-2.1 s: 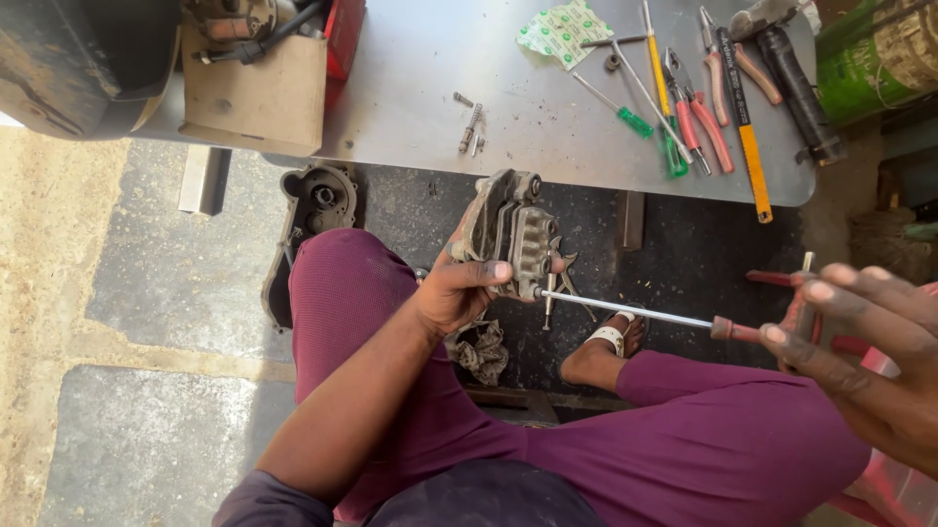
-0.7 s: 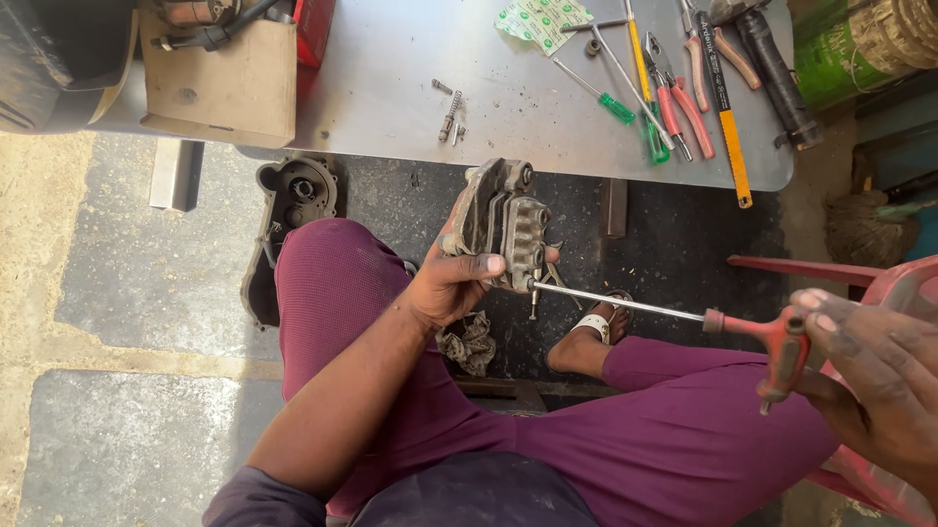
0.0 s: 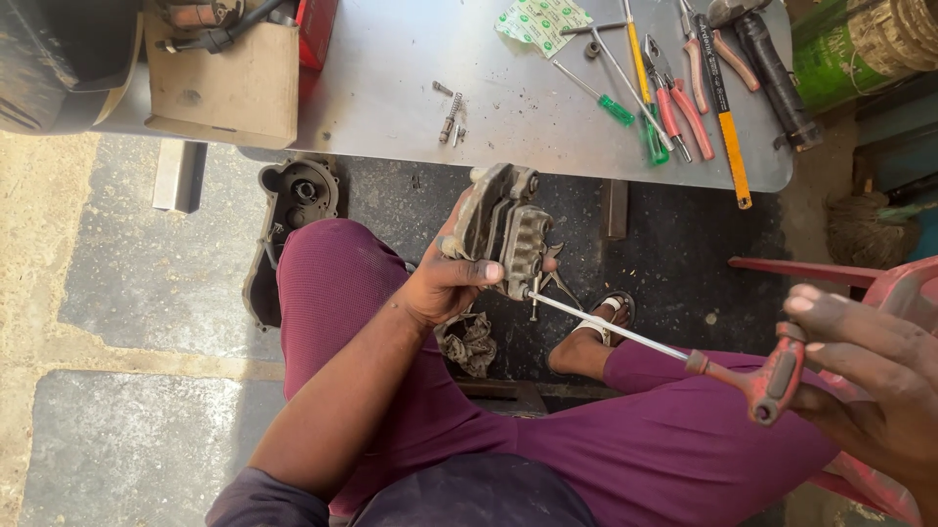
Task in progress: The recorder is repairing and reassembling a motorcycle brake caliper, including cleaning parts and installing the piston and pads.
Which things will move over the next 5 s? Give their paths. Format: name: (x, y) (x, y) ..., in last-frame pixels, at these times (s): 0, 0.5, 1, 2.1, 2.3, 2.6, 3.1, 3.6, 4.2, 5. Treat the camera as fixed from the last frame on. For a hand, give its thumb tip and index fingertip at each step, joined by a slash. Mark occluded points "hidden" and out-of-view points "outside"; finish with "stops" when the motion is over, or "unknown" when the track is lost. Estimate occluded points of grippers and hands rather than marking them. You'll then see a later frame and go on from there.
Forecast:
grey metal brake caliper: (500, 230) (491, 225) (491, 229) (493, 233) (490, 229) (486, 228) (489, 231) (493, 221) (508, 238) (504, 261)
red T-handle hex key: (684, 357) (688, 310) (678, 337) (677, 324) (682, 322) (669, 325) (666, 343) (694, 282) (595, 290) (581, 305)
left hand: (499, 272)/(506, 172) (495, 272)/(497, 166) (494, 275)/(496, 167) (497, 286)/(491, 169) (497, 282)/(495, 172) (494, 281)/(492, 172) (490, 272)/(507, 189) (491, 258)/(489, 173) (469, 219)/(508, 194) (513, 257)/(489, 221)
right hand: (778, 386)/(816, 333) (788, 372)/(790, 322) (771, 376)/(778, 350) (773, 345)/(784, 319) (770, 371)/(783, 310) (770, 336)/(763, 330) (732, 360)/(751, 325) (798, 291)/(815, 265) (589, 303)/(589, 281) (570, 306)/(570, 307)

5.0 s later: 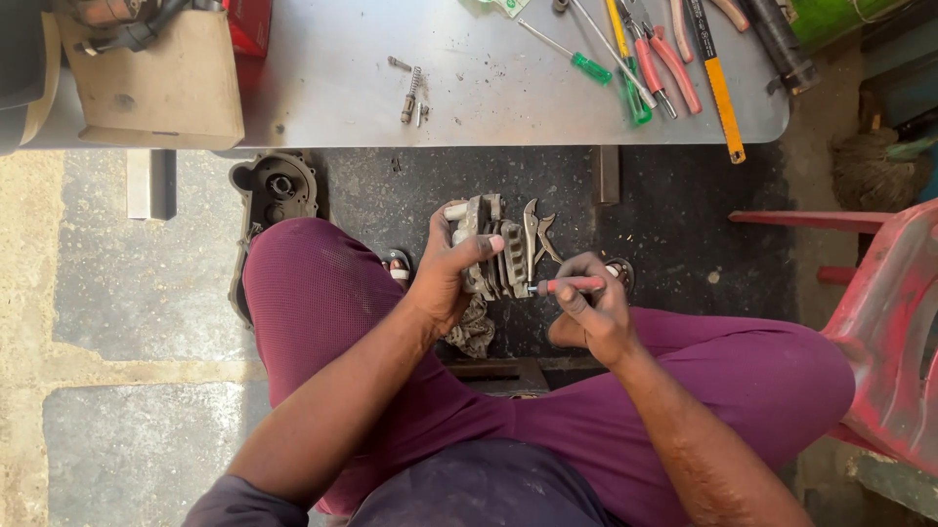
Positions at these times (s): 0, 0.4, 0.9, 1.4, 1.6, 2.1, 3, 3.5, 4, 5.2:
grey metal brake caliper: (487, 246) (496, 244) (487, 235) (463, 227) (444, 217) (447, 211) (457, 209) (451, 220) (450, 234) (493, 261)
red T-handle hex key: (575, 284) (555, 294) (556, 281) (549, 256) (581, 232) (484, 309) hidden hidden hidden hidden
clear plastic scrap: hidden hidden hidden hidden (496, 239) (496, 239) (492, 233) (522, 273) (504, 208) (404, 183)
left hand: (494, 242)/(470, 204) (507, 259)/(472, 204) (496, 258)/(462, 179) (468, 226)/(427, 181) (451, 215)/(404, 184) (416, 197)/(412, 177) (422, 194)/(422, 177) (419, 196)/(423, 186) (444, 254)/(426, 184) (449, 271)/(493, 189)
right hand: (562, 287)/(564, 287) (561, 276)/(558, 300) (559, 263)/(545, 286) (556, 234)/(554, 257) (584, 219)/(575, 235) (492, 290)/(503, 293) (501, 263)/(506, 259) (527, 287)/(531, 277) (523, 194)/(515, 187) (540, 298)/(544, 251)

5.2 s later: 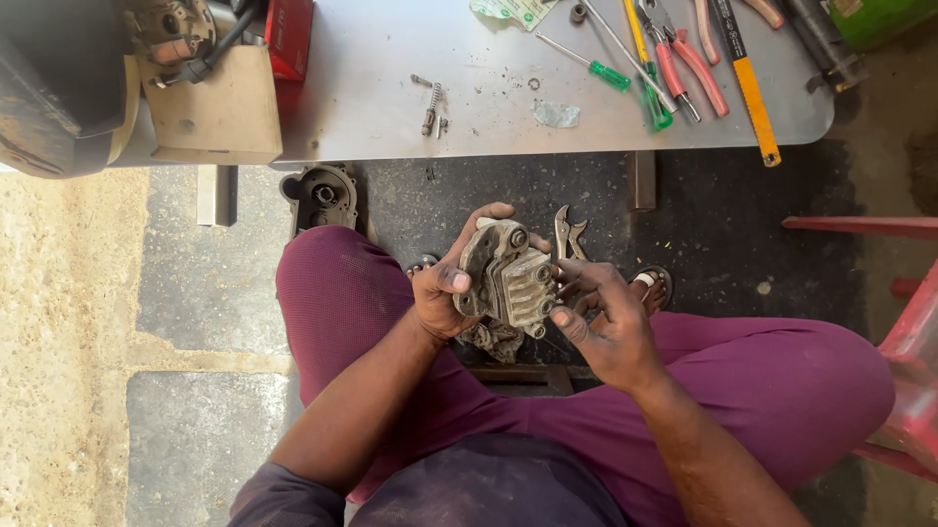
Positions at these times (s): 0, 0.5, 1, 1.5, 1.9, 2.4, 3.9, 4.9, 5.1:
grey metal brake caliper: (509, 275) (523, 274) (528, 275) (525, 284) (524, 282) (521, 285) (564, 274) (490, 234) (488, 232)
left hand: (462, 285)/(510, 205) (486, 279)/(526, 206) (518, 297)/(521, 215) (498, 292)/(520, 215) (479, 250)/(531, 216) (473, 245)/(524, 219) (462, 231)/(505, 225) (470, 209)/(459, 207) (458, 208)/(457, 206)
right hand: (556, 312)/(563, 265) (559, 320)/(566, 265) (543, 320)/(569, 257) (539, 347)/(568, 263) (536, 353)/(563, 267) (540, 349)/(562, 269) (598, 305)/(553, 262) (545, 271)/(549, 249) (536, 278)/(532, 260)

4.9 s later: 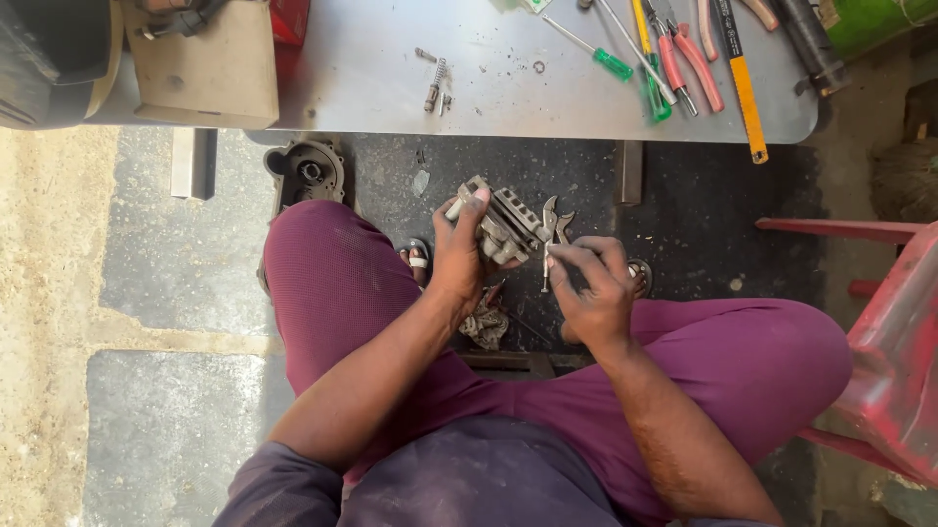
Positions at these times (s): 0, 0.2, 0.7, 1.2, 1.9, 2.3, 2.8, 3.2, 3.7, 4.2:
grey metal brake caliper: (498, 222) (497, 221) (469, 224) (471, 212) (442, 230) (439, 224) (418, 214) (418, 215) (417, 225) (442, 238)
small metal piston: (431, 98) (431, 98) (431, 98) (431, 98) (431, 98) (431, 98) (455, 84) (488, 89) (484, 97) (484, 97)
small coil spring: (438, 72) (438, 72) (438, 72) (438, 72) (438, 72) (438, 72) (467, 58) (500, 63) (498, 74) (498, 74)
left hand: (482, 196)/(466, 196) (473, 193)/(464, 195) (412, 216)/(437, 187) (416, 218)/(443, 186) (389, 196)/(411, 195) (389, 196)/(409, 193) (373, 193)/(400, 191) (375, 193)/(402, 193) (370, 192)/(396, 193) (397, 201)/(405, 206)
right hand: (551, 261)/(557, 238) (544, 266)/(542, 248) (579, 250)/(578, 234) (584, 254)/(581, 240) (541, 263)/(535, 250) (463, 144)/(484, 97) (451, 109)/(480, 52) (482, 106)/(515, 54) (574, 156)/(584, 124) (887, 349)/(893, 349)

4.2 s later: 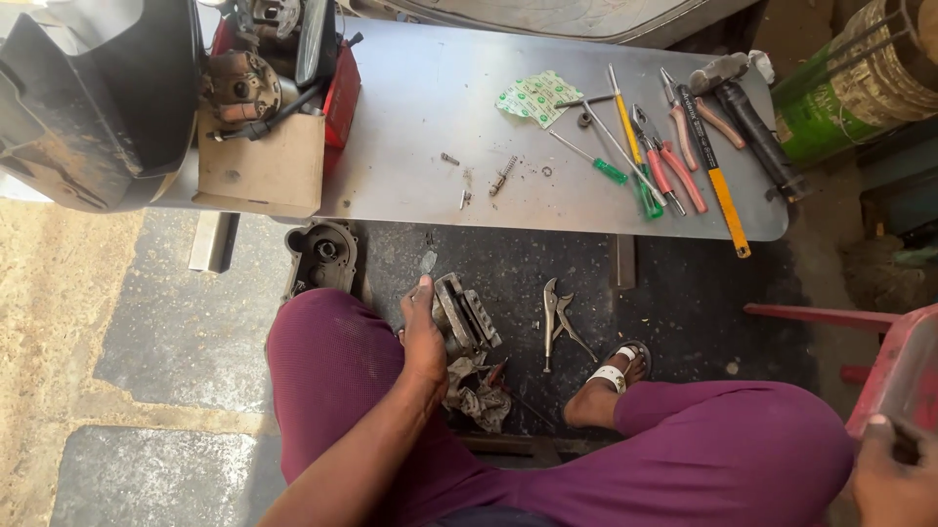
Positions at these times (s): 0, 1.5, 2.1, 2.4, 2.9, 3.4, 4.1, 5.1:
grey metal brake caliper: (462, 315) (474, 126) (469, 115) stops
small metal piston: (498, 184) (498, 184) (529, 197) (564, 206) (525, 203) (531, 205) (534, 209) (521, 214)
small coil spring: (510, 165) (510, 165) (553, 190) (592, 206) (567, 162) stops
small green-handled screwdriver: (591, 161) (591, 161) (591, 161) (591, 161) (586, 157) (592, 198) (593, 225) (575, 237)
left hand: (422, 280)/(424, 281) (480, 155)/(481, 80) (538, 201)/(534, 192) (560, 204)/(569, 189) (537, 207)/(531, 187) (531, 204)/(528, 186) (537, 209)/(539, 191) (528, 214)/(529, 199)
right hand: (873, 429)/(878, 430) (545, 210)/(527, 186) (558, 191)/(560, 186) (594, 191)/(585, 215) (577, 179)/(584, 161) (598, 207)/(592, 183) (593, 238)/(586, 213) (575, 241)/(561, 228)

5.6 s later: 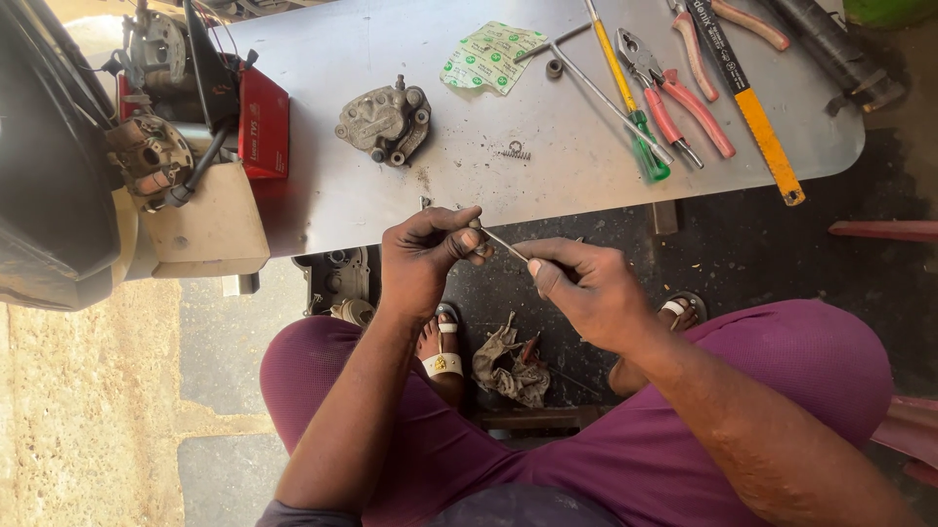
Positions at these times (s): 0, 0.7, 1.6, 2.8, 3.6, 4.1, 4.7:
small metal piston: (475, 230) (467, 227) (457, 219) (495, 250) (482, 241) (483, 248) (475, 241)
small green-handled screwdriver: (532, 263) (523, 265) (509, 257) (523, 232) (530, 276) (534, 280) (517, 284)
left hand: (476, 234)/(476, 215) (471, 235)/(468, 217) (461, 227)/(458, 206) (491, 252)/(494, 231) (474, 246)/(479, 223) (485, 257)/(486, 237) (475, 251)/(474, 231)
right hand: (535, 267)/(519, 247) (523, 271)/(510, 244) (508, 271)/(501, 235) (527, 242)/(524, 210) (539, 287)/(528, 258) (545, 296)/(529, 262) (519, 294)/(509, 262)

